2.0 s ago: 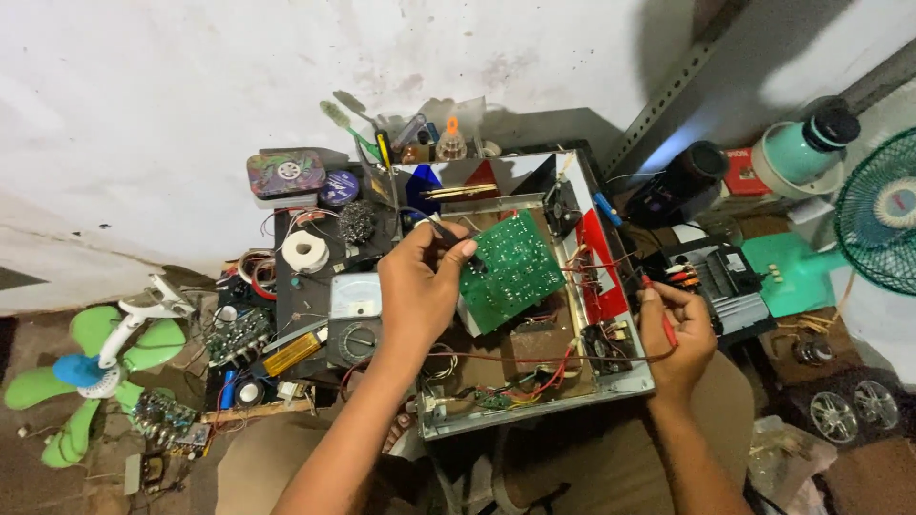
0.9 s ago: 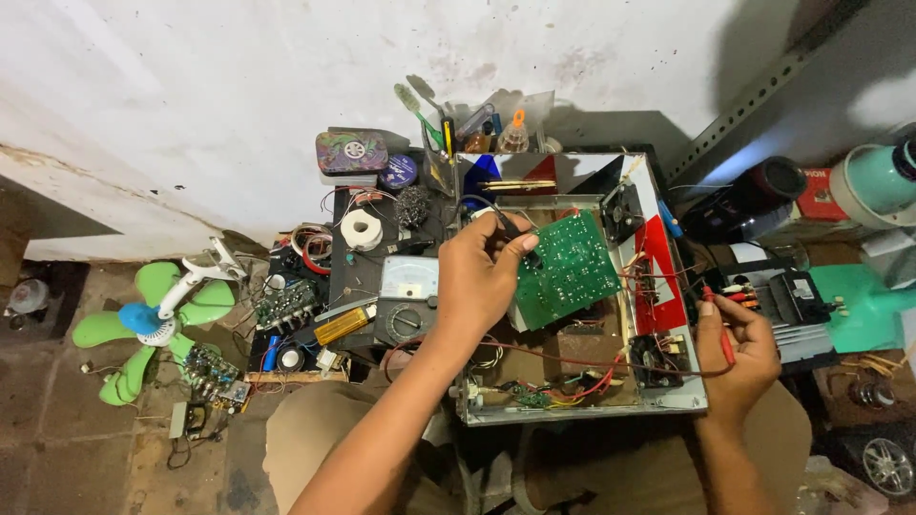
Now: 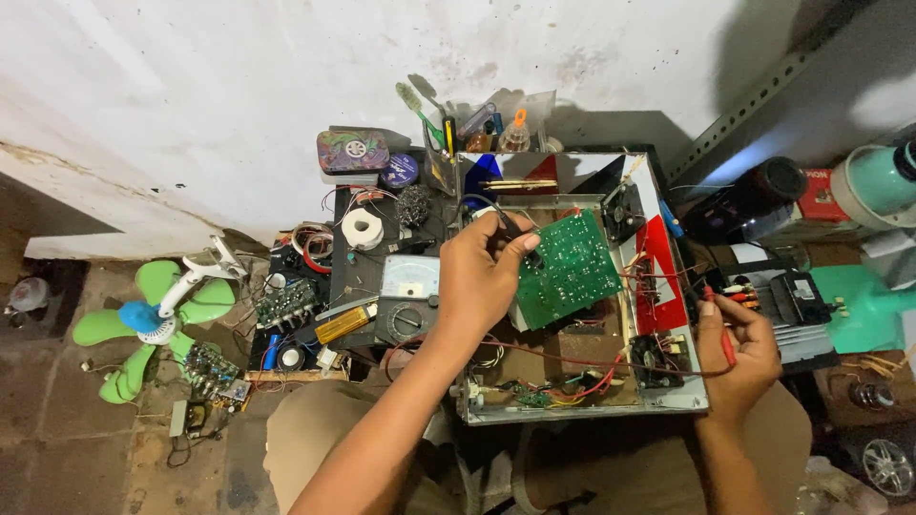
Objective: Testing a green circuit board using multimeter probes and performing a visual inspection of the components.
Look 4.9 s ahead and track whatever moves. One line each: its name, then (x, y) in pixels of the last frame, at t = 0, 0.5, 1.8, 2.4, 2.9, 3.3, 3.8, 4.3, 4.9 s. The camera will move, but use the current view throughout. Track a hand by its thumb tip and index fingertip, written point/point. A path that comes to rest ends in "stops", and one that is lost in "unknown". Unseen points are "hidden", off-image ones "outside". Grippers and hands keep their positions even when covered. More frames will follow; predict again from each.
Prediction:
black multimeter probe: (510, 226) (510, 226) (549, 257) stops
red multimeter probe: (721, 328) (720, 326) (647, 337) stops
left hand: (530, 240)/(528, 234) (530, 240)/(529, 237) (576, 273)/(571, 259) stops
right hand: (712, 308)/(721, 303) (709, 308)/(719, 303) (633, 338)/(644, 311) (630, 339)/(644, 313) (631, 341)/(644, 312) (640, 335)/(656, 307) (631, 334)/(646, 309) stops

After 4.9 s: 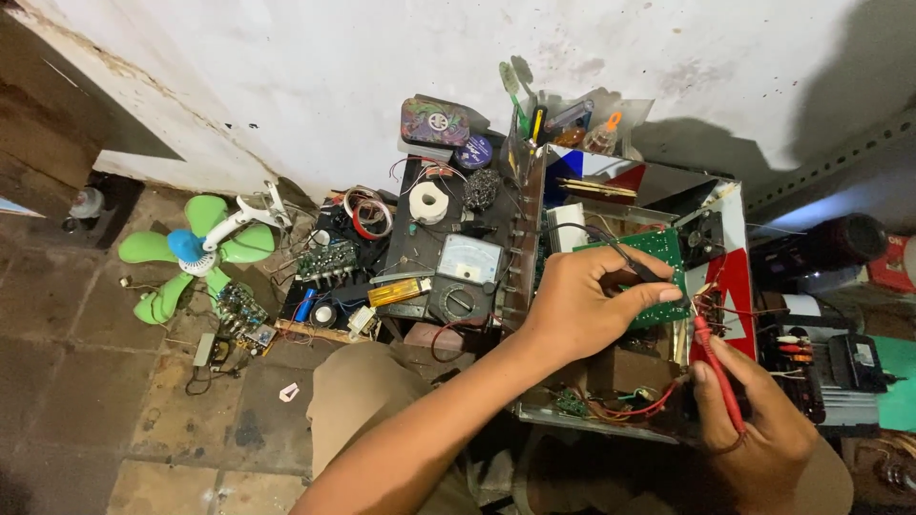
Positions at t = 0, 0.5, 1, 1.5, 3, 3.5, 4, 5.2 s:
black multimeter probe: (640, 269) (640, 269) (641, 268) (643, 269) (416, 224) hidden hidden hidden
red multimeter probe: (720, 375) (717, 374) (718, 368) (729, 364) (741, 367) (755, 340) (751, 342) (746, 342)
left hand: (667, 293)/(664, 279) (668, 291)/(663, 277) (667, 292)/(666, 276) (667, 291)/(667, 276) (408, 168)/(448, 214) (463, 313)/(462, 304) (433, 293)/(437, 289) (472, 292)/(468, 286)
right hand: (702, 369)/(723, 345) (701, 371)/(720, 347) (701, 367)/(721, 341) (712, 361)/(726, 340) (730, 390)/(734, 340) (740, 383)/(740, 352) (735, 379)/(737, 347) (724, 374)/(731, 346)

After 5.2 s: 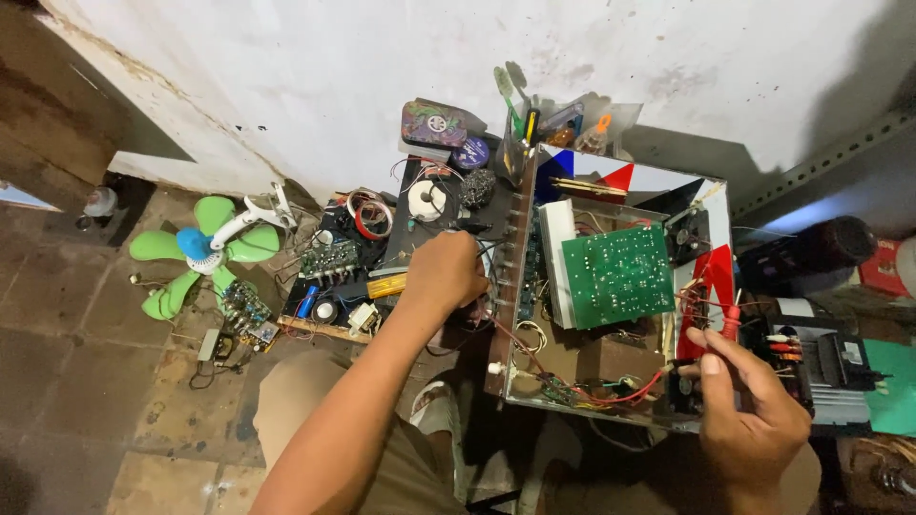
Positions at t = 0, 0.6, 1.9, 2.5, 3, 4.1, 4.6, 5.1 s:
black multimeter probe: hidden hidden (508, 239) (516, 251) (516, 248) (582, 237) (575, 237) (589, 235)
red multimeter probe: (730, 329) (710, 320) (617, 273) (612, 275) (622, 272) (684, 274) (678, 273) (694, 288)
left hand: (471, 284)/(466, 279) (453, 171)/(478, 199) (525, 252)/(531, 232) (525, 263)/(535, 242) (515, 266)/(522, 238) (417, 296)/(429, 293) (416, 309)/(440, 307) (470, 319)/(458, 312)
right hand: (709, 359)/(716, 333) (700, 351)/(715, 286) (571, 259)/(556, 261) (568, 247)/(558, 258) (576, 240)/(569, 251) (643, 244)/(641, 258) (636, 243)/(637, 255) (650, 250)/(652, 260)

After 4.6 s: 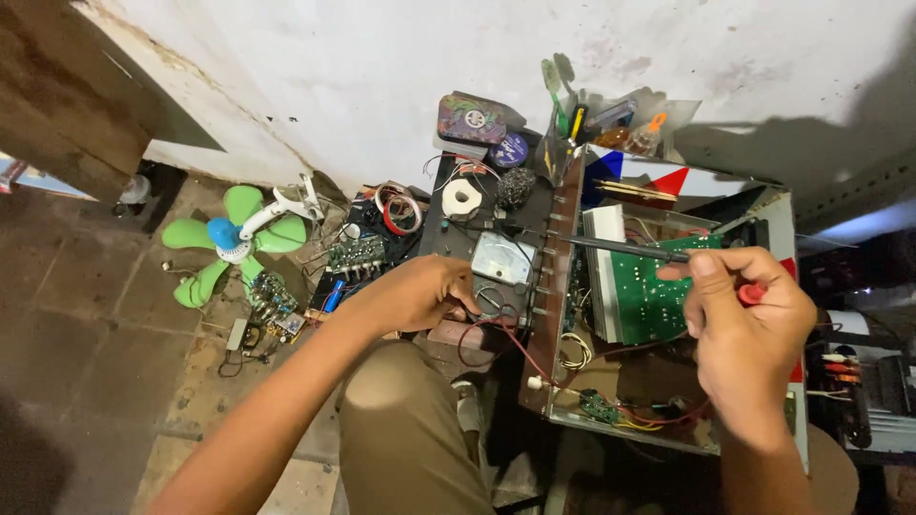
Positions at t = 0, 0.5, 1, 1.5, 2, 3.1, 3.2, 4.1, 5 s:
black multimeter probe: (630, 249) (649, 248) (620, 296) (657, 304) (658, 321) stops
red multimeter probe: (750, 293) (771, 313) (776, 353) (729, 343) hidden (710, 366) stops
left hand: (453, 316)/(478, 316) (507, 327)/(494, 320) (522, 247)/(532, 229) (651, 321)/(657, 297) (644, 333)/(652, 315) (641, 338)/(643, 331) (642, 338)/(645, 328) stops
right hand: (700, 258)/(701, 272) (720, 269)/(721, 279) (698, 311)/(707, 309) (749, 312)/(683, 269) (700, 321)/(677, 303) (714, 325)/(679, 302) (712, 324)/(678, 301) (709, 319)/(679, 303) (710, 314)/(680, 299)

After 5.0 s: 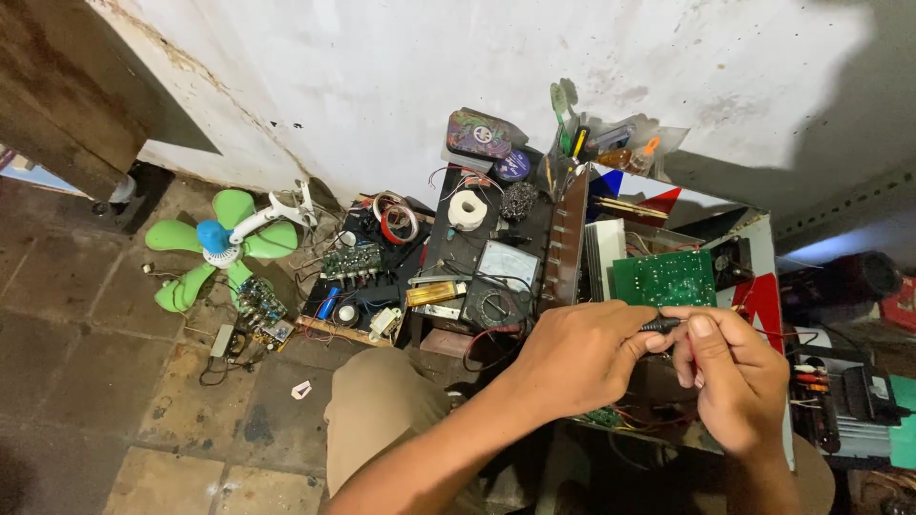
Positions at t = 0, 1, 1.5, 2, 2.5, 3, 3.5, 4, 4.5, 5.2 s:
black multimeter probe: (655, 325) (656, 326) (656, 327) (657, 327) (656, 322) (657, 323) (657, 328) (608, 338) (615, 360) (662, 365)
red multimeter probe: (697, 372) (697, 372) (698, 370) (700, 361) (704, 355) (705, 356) (701, 378) (721, 353) (726, 363) (760, 359)
analog multimeter: (501, 285) (501, 285) (501, 285) (501, 285) (501, 285) (501, 285) (501, 285) (499, 283) (493, 285) (499, 219)
left hand: (643, 339)/(646, 329) (647, 340)/(643, 337) (650, 339)/(644, 336) (648, 340)/(645, 334) (643, 337)/(650, 330) (643, 338)/(654, 329) (648, 344)/(656, 330) (498, 270)/(468, 230) (516, 305)/(479, 245) (465, 201)/(513, 191)
right hand: (701, 326)/(672, 311) (702, 328)/(673, 315) (703, 328)/(674, 313) (705, 330)/(675, 311) (712, 325)/(687, 315) (711, 324)/(687, 314) (694, 334)/(686, 302) (674, 360)/(676, 340) (677, 373)/(676, 356) (728, 360)/(707, 340)

